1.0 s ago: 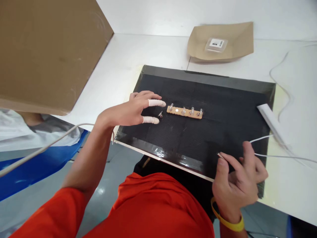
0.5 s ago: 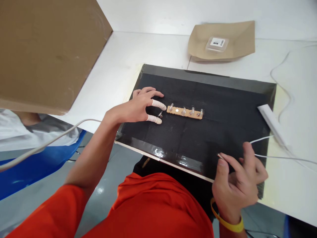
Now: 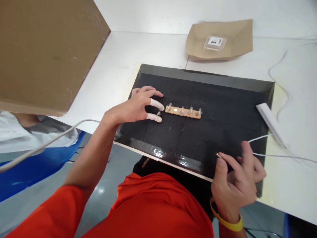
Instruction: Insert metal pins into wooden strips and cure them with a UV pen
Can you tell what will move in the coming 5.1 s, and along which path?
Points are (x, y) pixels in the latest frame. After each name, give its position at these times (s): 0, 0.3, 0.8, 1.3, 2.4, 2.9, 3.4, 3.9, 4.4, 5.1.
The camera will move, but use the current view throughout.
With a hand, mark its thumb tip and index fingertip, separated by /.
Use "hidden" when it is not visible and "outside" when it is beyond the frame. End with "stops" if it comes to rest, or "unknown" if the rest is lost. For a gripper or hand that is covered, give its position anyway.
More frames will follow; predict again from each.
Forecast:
small metal pin with clear cap: (159, 114) (158, 112) (159, 112) (159, 111) (160, 111) (161, 109) (160, 108) (162, 108) (161, 106) (163, 105)
left hand: (161, 120)/(160, 113) (159, 118)/(157, 113) (159, 111)/(157, 111) (160, 111)/(158, 112) (161, 113)/(163, 111) (162, 110)/(164, 109) (163, 111)/(164, 106) (164, 112)/(166, 107) (165, 110)/(166, 105) (167, 109)/(167, 103)

